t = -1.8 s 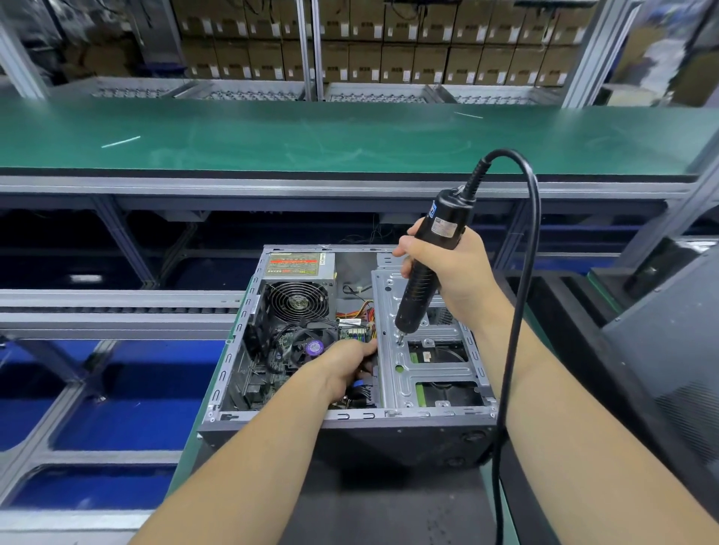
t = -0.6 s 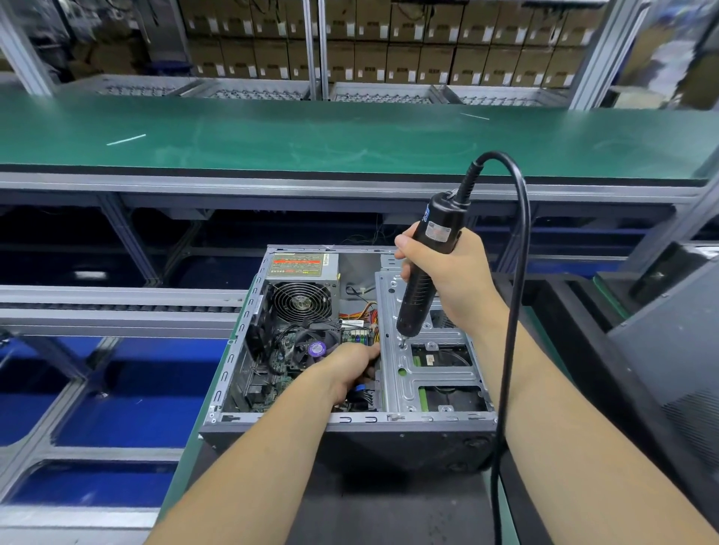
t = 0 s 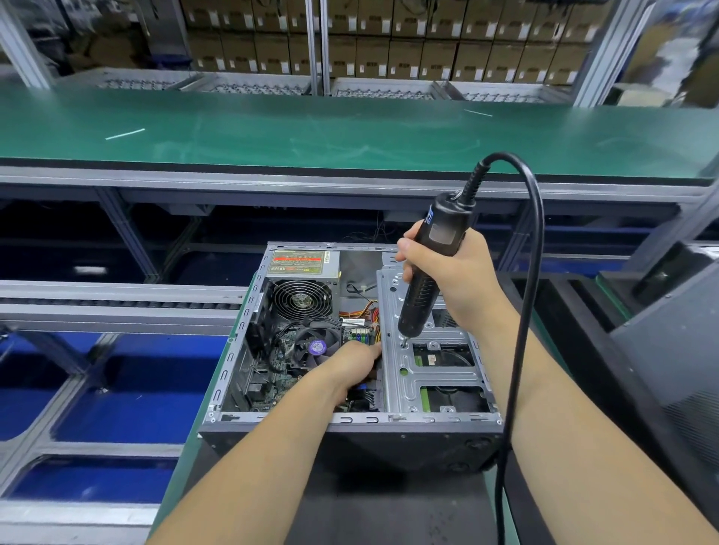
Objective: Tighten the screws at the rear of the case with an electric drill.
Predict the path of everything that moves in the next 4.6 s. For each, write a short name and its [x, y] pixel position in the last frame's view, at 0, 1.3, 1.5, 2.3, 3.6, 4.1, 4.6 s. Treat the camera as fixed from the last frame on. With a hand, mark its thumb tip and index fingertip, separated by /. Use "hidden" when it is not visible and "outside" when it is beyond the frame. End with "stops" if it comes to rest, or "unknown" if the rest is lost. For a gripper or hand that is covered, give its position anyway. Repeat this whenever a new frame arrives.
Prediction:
black corded electric screwdriver: [434, 264] [423, 265] [420, 263] [472, 251] [533, 239] [528, 242] [505, 249]
left hand: [380, 343]/[383, 365] [379, 346]/[385, 359] [380, 345]/[385, 359] [350, 332]/[358, 331] [404, 319]/[410, 316] [404, 322]/[408, 318] [403, 330]/[415, 326]
right hand: [401, 245]/[404, 245] [392, 251]/[398, 261] [389, 251]/[390, 253] [443, 229]/[445, 232] [520, 197]/[526, 205] [512, 204]/[514, 211] [477, 228]/[481, 221]

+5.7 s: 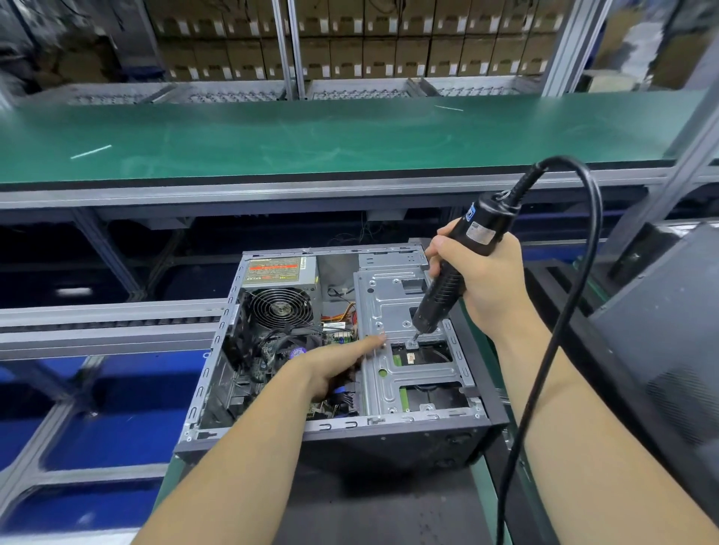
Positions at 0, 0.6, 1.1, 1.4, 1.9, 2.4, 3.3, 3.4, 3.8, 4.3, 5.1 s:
black corded electric screwdriver: [463, 261] [451, 261] [423, 257] [430, 261] [432, 265] [446, 276] [466, 273] [466, 273] [470, 268] [473, 274] [478, 275]
left hand: [390, 340]/[374, 364] [386, 363]/[385, 362] [389, 364]/[385, 364] [389, 363]/[384, 362] [388, 364]/[385, 364] [339, 325]/[348, 317] [373, 339]/[383, 339] [371, 339]/[382, 336] [372, 334]/[378, 337] [368, 340]/[378, 336] [374, 349]/[382, 337]
right hand: [434, 243]/[439, 241] [420, 245]/[423, 244] [390, 247]/[395, 250] [397, 249]/[402, 256] [400, 261]/[406, 264] [414, 258]/[420, 265] [447, 233]/[452, 236] [447, 236]/[453, 239] [454, 228]/[458, 232] [459, 233]/[462, 234] [461, 237]/[467, 238]

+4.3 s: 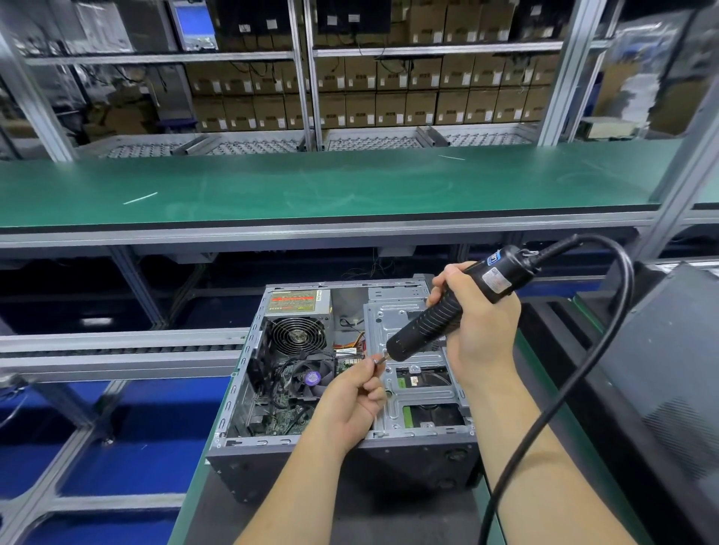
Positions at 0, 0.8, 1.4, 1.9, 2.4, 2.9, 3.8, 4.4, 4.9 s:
black corded electric screwdriver: [458, 306] [462, 306] [470, 310] [470, 321] [441, 346] [421, 356] [403, 353] [414, 350] [503, 306]
left hand: [375, 365]/[384, 361] [381, 373]/[388, 363] [385, 375]/[393, 367] [347, 355]/[360, 365] [376, 366]/[366, 399] [378, 372]/[371, 404] [377, 374]/[374, 400] [370, 367]/[366, 403] [378, 357]/[381, 339]
right hand: [446, 273]/[449, 274] [448, 276]/[452, 277] [450, 283]/[456, 281] [447, 298]/[453, 298] [412, 328]/[416, 327] [386, 351]/[390, 346] [369, 352]/[372, 352] [377, 345]/[381, 341] [478, 272]/[483, 280]

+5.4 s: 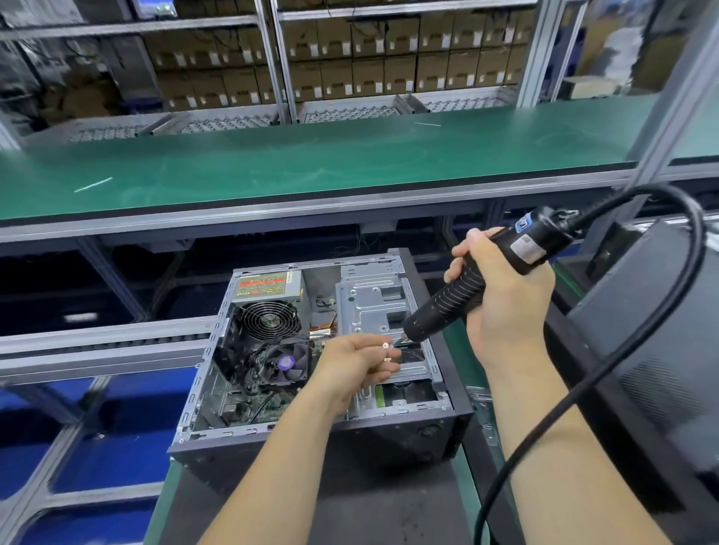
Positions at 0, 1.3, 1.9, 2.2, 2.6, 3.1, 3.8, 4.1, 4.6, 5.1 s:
black corded electric screwdriver: [486, 278] [476, 288] [473, 284] [472, 284] [443, 309] [431, 321] [413, 327] stops
left hand: [383, 356]/[389, 346] [389, 361]/[393, 351] [388, 356]/[392, 347] [389, 355]/[395, 347] [335, 347]/[336, 351] [343, 352]/[346, 364] stops
right hand: [468, 239]/[474, 244] [454, 252]/[460, 257] [450, 247]/[456, 252] [452, 245]/[457, 251] [414, 282]/[420, 288] [406, 295]/[411, 301] [379, 322]/[386, 315] [371, 329]/[377, 321] [375, 329]/[377, 321] [376, 330]/[383, 324]

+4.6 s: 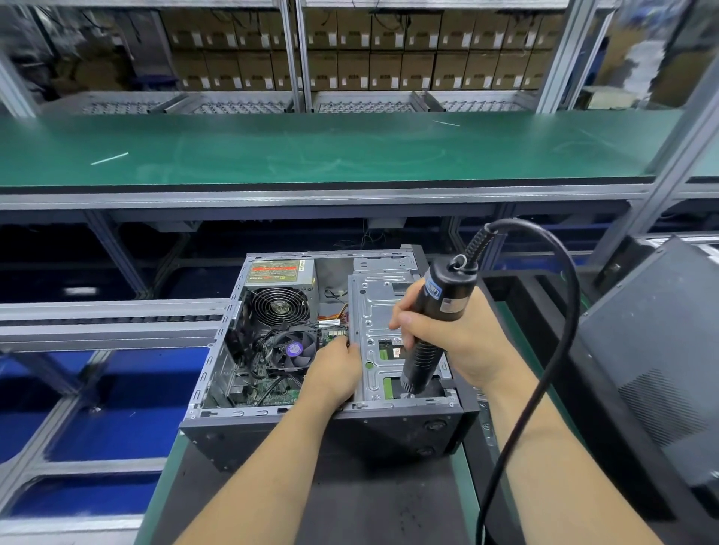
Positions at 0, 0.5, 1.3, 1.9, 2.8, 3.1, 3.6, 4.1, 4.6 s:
black corded electric screwdriver: [435, 323] [433, 321] [496, 340] [517, 456] [476, 475] stops
open desktop computer case: [331, 343] [331, 343] [331, 343] [331, 343] [335, 343] [334, 344] [328, 346] [330, 343] [348, 342]
left hand: [353, 341]/[356, 354] [353, 342]/[357, 356] [345, 339]/[349, 339] [352, 341]/[357, 341] [271, 316]/[260, 296] [233, 330]/[221, 342] [230, 309]/[215, 313] [295, 367]/[289, 335] [293, 327]/[269, 313]
right hand: [397, 320]/[400, 313] [398, 321]/[404, 316] [459, 290]/[473, 296] [493, 393]/[500, 420] [513, 385]/[516, 389] [457, 367]/[463, 370] [420, 331]/[475, 332] [407, 300]/[428, 303] [434, 316]/[452, 306]

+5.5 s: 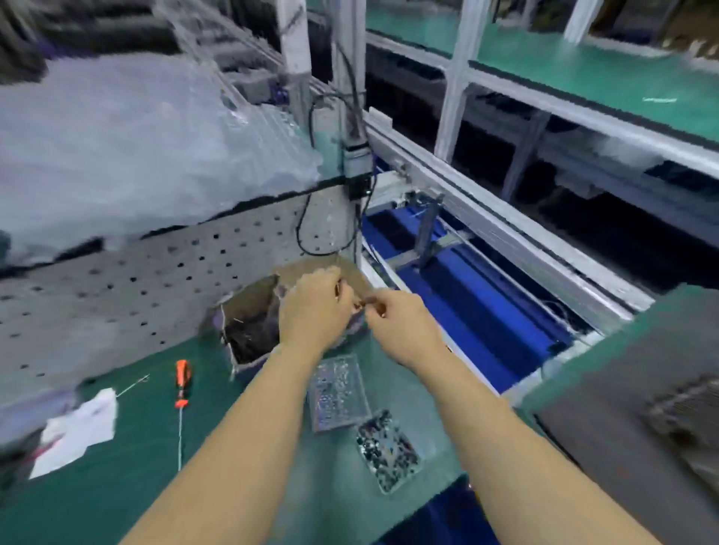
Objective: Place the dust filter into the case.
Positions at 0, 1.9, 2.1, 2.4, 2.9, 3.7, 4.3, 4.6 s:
translucent bubble wrap sheet: [152, 152] hidden [446, 158] outside outside outside outside outside

